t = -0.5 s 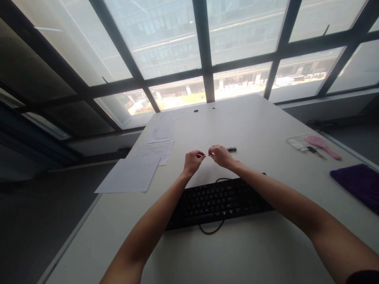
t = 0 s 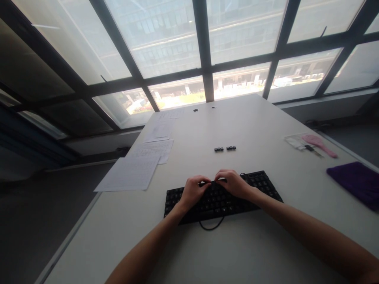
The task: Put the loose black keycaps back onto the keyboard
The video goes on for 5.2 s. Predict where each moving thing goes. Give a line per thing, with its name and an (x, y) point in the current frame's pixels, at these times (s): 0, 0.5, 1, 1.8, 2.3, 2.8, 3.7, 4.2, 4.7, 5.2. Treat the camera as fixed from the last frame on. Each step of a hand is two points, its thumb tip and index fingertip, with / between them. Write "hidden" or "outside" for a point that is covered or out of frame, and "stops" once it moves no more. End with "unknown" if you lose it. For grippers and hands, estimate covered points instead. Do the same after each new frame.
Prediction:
black keycap: (216, 150) (216, 150) (216, 150) (216, 150) (214, 148) (219, 178) (221, 180) (221, 180) hidden hidden
black keycap: (219, 149) (219, 149) (219, 149) (219, 149) (217, 148) (225, 177) (225, 179) (225, 179) hidden hidden
left hand: (210, 183)/(213, 183) (209, 184)/(214, 186) (209, 185)/(213, 185) (209, 165)/(211, 165) (215, 149)/(218, 148) (219, 178)/(221, 176) (221, 182)/(224, 181) (222, 181)/(226, 184) (220, 164)/(221, 161) (222, 150)/(227, 150)
right hand: (217, 181)/(215, 184) (219, 182)/(217, 188) (221, 182)/(215, 188) (222, 163)/(215, 163) (218, 147)/(216, 150) (226, 176)/(224, 178) (226, 179)/(223, 183) (226, 181)/(224, 185) (229, 159)/(228, 160) (228, 148)/(226, 150)

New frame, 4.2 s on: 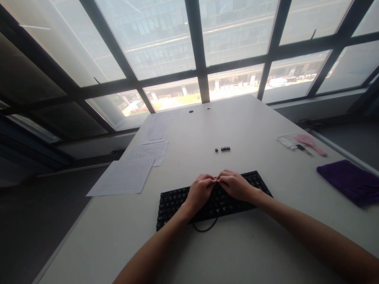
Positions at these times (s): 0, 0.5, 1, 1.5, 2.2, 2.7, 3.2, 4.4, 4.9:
black keycap: (216, 150) (216, 150) (217, 150) (224, 178) (223, 179) (223, 180) (223, 179) (224, 179) hidden
black keycap: (223, 149) (223, 149) (222, 149) (228, 178) (228, 178) (228, 178) (228, 178) (228, 178) hidden
left hand: (215, 183)/(219, 185) (214, 165)/(215, 163) (217, 151)/(221, 151) (222, 179)/(225, 178) (223, 181)/(227, 181) (223, 182)/(227, 184) (223, 181)/(226, 182) stops
right hand: (220, 182)/(217, 186) (223, 160)/(222, 161) (222, 149)/(220, 152) (230, 179)/(227, 180) (229, 179)/(228, 183) (230, 179)/(228, 183) (230, 179)/(228, 183) (231, 180)/(228, 183) (239, 172)/(232, 176)

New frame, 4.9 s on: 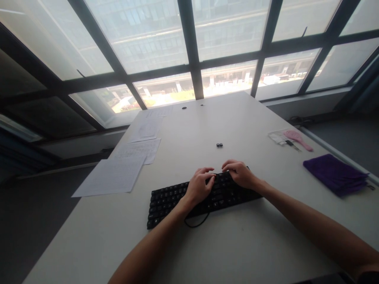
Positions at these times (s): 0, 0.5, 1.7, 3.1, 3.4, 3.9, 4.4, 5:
black keyboard: (204, 197) (204, 197) (204, 197) (205, 197) (205, 196) (207, 169) stops
purple cloth: (335, 174) (335, 174) (335, 174) (335, 174) (335, 174) (335, 174) (335, 174) (327, 181)
black keycap: (218, 145) (218, 145) (224, 173) hidden hidden hidden hidden hidden
black keycap: (221, 145) (221, 145) (228, 173) hidden hidden hidden hidden hidden
left hand: (213, 177)/(218, 176) (217, 146)/(218, 141) (226, 174)/(229, 174) (161, 233)/(149, 213) (163, 232)/(150, 213) (171, 193)/(162, 180) (162, 193)/(158, 184) (164, 206)/(165, 193)
right hand: (230, 169)/(223, 173) (222, 146)/(220, 145) (231, 173)/(226, 175) (254, 199)/(254, 182) (252, 198)/(255, 181) (248, 167)/(251, 154) (259, 166)/(258, 157) (310, 181)/(310, 171)

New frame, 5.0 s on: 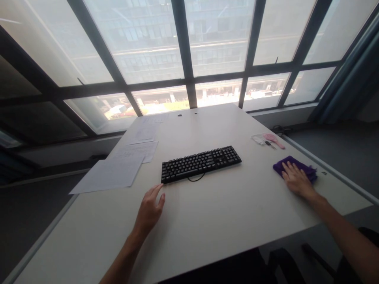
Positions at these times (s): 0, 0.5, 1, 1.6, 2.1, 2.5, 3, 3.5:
purple cloth: (294, 170) (166, 222) (178, 221) outside (220, 211) (232, 207) (293, 170) (291, 168)
left hand: (164, 194)/(163, 185) (138, 250)/(147, 235) (190, 228)/(194, 209) (69, 267)/(55, 260) (230, 229)/(233, 208) (215, 232)/(220, 212) (211, 236)/(214, 214) (169, 222)/(162, 203)
right hand: (283, 172)/(284, 164) (156, 247)/(153, 223) (189, 232)/(183, 212) (168, 257)/(161, 238) (204, 220)/(204, 202) (228, 210)/(226, 191) (289, 165)/(296, 160) (233, 189)/(237, 172)

